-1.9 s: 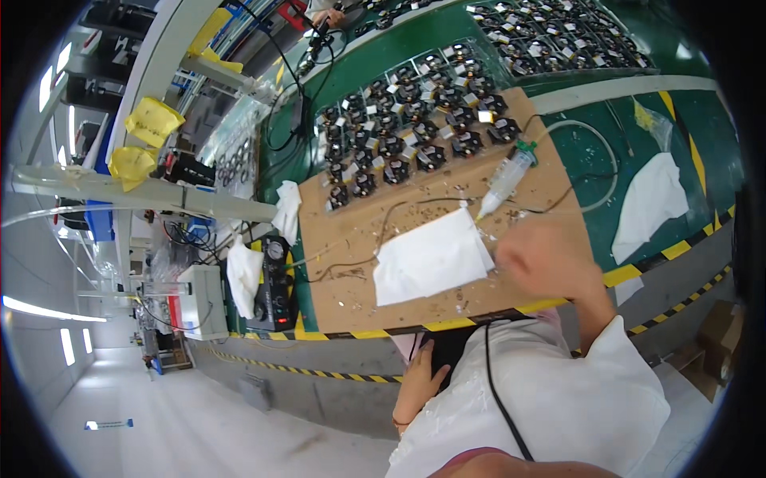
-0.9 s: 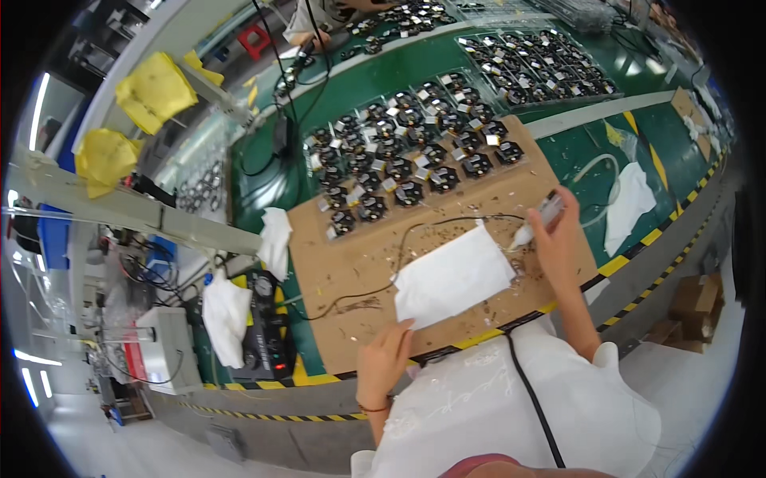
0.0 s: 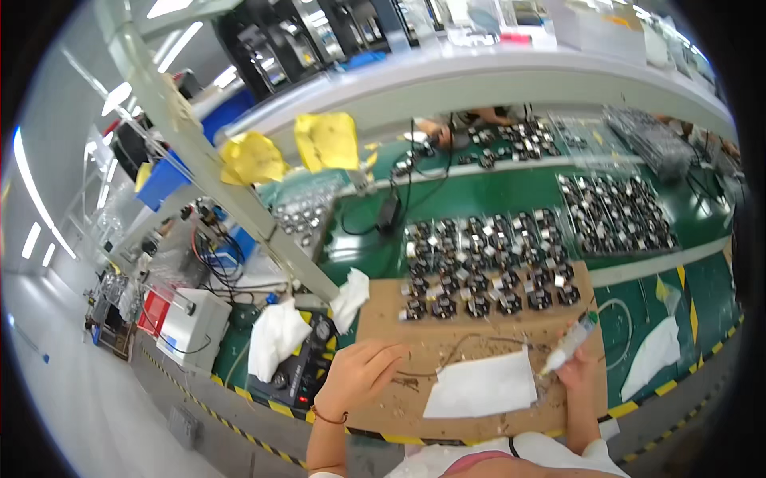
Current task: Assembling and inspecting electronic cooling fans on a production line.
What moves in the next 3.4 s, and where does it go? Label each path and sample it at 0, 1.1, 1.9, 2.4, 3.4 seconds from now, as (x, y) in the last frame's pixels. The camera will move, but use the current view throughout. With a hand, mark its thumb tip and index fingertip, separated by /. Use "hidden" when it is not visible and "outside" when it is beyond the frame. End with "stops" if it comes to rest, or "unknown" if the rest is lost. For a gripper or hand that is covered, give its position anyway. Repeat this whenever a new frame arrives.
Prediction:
glue syringe with green cap: (570, 343) (565, 365) (543, 354) (533, 352) (570, 350)
left hand: (394, 361)/(402, 351) (345, 422)/(340, 412) (304, 400)/(302, 398) (305, 396)/(303, 390) (270, 333)/(270, 322)
right hand: (576, 355)/(571, 322) (560, 384)/(572, 352) (541, 374)/(545, 340) (533, 373)/(535, 339) (566, 367)/(574, 337)

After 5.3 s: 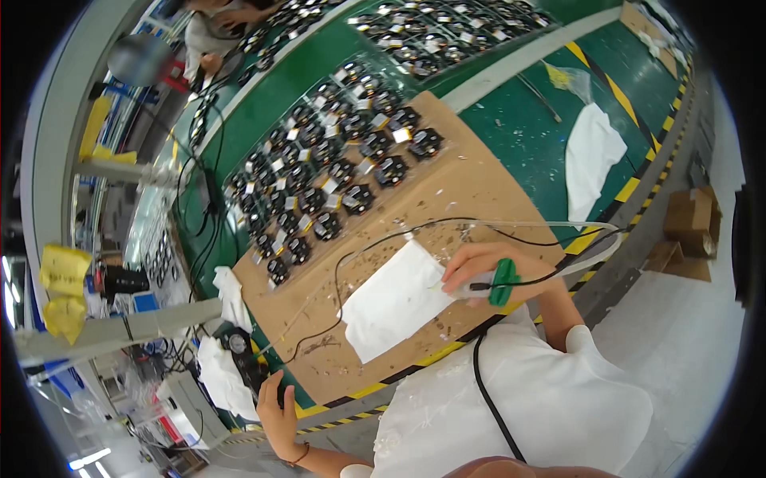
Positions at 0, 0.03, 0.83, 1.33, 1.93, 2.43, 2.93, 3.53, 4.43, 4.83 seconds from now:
glue syringe with green cap: (481, 284) (477, 286) (436, 249) (423, 205) (412, 213) (429, 231) (415, 253) (408, 294) (191, 405) (187, 423)
left hand: (290, 388)/(281, 375) (288, 393)/(278, 382) (308, 382)/(309, 379) (324, 346)/(308, 343) (322, 353)/(302, 349) (309, 388)/(303, 382) (343, 379)/(310, 368) (434, 330)/(382, 286) (201, 400)/(188, 408) (191, 422)/(182, 431)
right hand: (475, 308)/(452, 295) (472, 307)/(449, 294) (457, 279)/(427, 231) (451, 230)/(406, 177) (436, 236)/(392, 178) (443, 257)/(414, 199) (419, 271)/(407, 236) (421, 324)/(410, 296) (445, 290)/(424, 266) (398, 277)/(365, 238)

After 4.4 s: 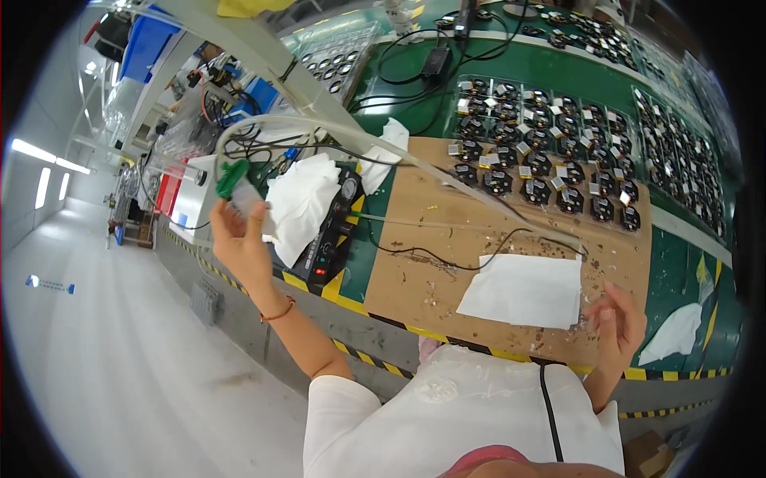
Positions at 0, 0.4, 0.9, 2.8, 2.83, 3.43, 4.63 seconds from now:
glue syringe with green cap: (244, 198) (210, 210) (186, 263) (170, 290) (179, 288) (311, 148) (373, 151)
left hand: (262, 204)/(234, 198) (219, 213)/(195, 213) (185, 259)/(175, 263) (157, 315)/(156, 286) (167, 311)/(167, 281) (328, 148)/(301, 138) (384, 143)/(367, 124)
right hand: (606, 309)/(608, 283) (549, 273)/(563, 227) (576, 268)/(576, 252) (368, 148)/(363, 119) (379, 146)/(371, 116) (675, 361)/(681, 346) (661, 396)/(666, 392)

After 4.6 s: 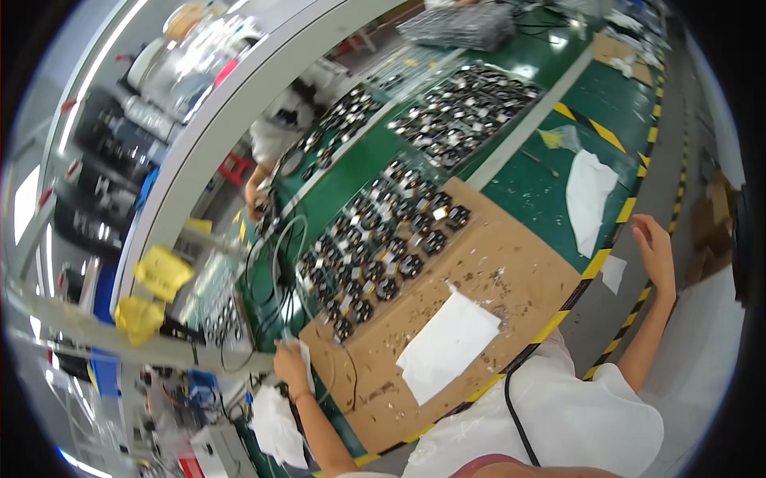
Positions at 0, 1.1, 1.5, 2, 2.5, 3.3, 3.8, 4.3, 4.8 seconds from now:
clear tray of black fans: (462, 115) (461, 126) (470, 123) (466, 113) (418, 240) (393, 252) (413, 274) (408, 278) (416, 272)
round black fan: hidden hidden hidden hidden (385, 335) (352, 335) (377, 375) (387, 366) (389, 363)
left hand: (295, 346)/(275, 343) (394, 144)/(384, 148) (409, 139)/(400, 143) (385, 144)/(377, 145) (327, 270)/(320, 272) (312, 280)/(319, 296) (322, 305)/(330, 316) (347, 354)/(340, 348) (336, 351)/(332, 351)
right hand: (637, 227)/(637, 218) (517, 85)/(516, 82) (525, 77)/(526, 74) (531, 50)/(529, 46) (507, 167)/(506, 155) (461, 190)/(465, 192) (497, 201)/(496, 199) (504, 218)/(496, 208) (426, 360)/(420, 357)

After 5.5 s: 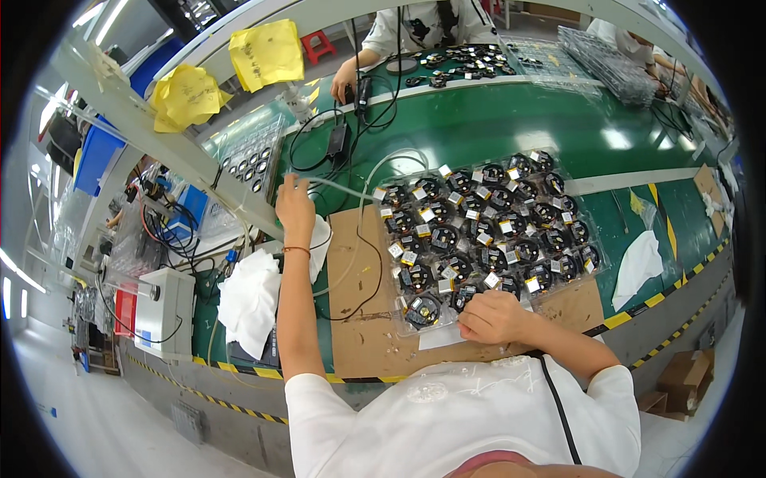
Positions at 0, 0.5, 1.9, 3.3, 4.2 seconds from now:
metal tweezers: (620, 212) (620, 212) (620, 212) (593, 315) (667, 238)
left hand: (298, 192)/(302, 181) (315, 204)/(315, 186) (374, 225)/(372, 215) (459, 380)/(454, 365) (259, 273)/(259, 270)
right hand: (463, 323)/(470, 320) (451, 322)/(457, 320) (583, 219)/(582, 212) (601, 302)/(600, 302) (665, 241)/(668, 233)

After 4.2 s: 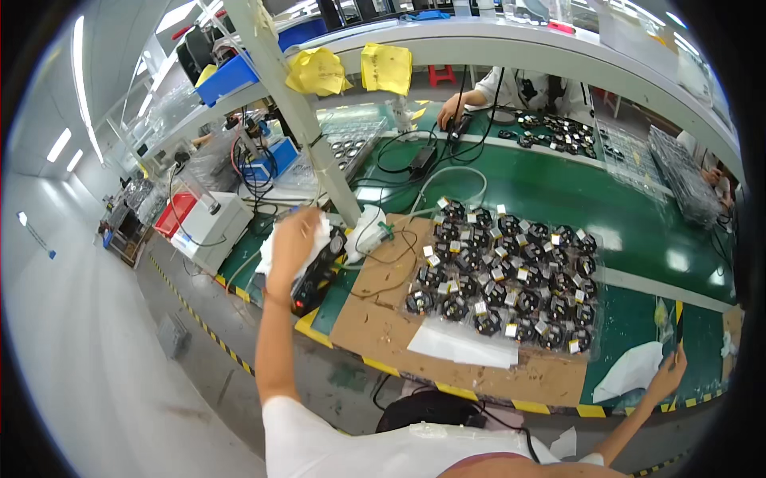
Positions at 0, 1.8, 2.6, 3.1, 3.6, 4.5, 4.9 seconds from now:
metal tweezers: (676, 353) hidden hidden (535, 415) (544, 442) outside (554, 457)
left hand: (322, 226)/(322, 225) (258, 131)/(265, 126) (516, 399)/(527, 393) (427, 327)/(427, 316) (426, 306)/(421, 294) (416, 303)/(418, 294) (422, 310)/(429, 301)
right hand: (674, 357)/(679, 350) (648, 388)/(650, 380) (497, 411)/(503, 395) (529, 416)/(521, 409) outside outside (552, 453)/(537, 445)

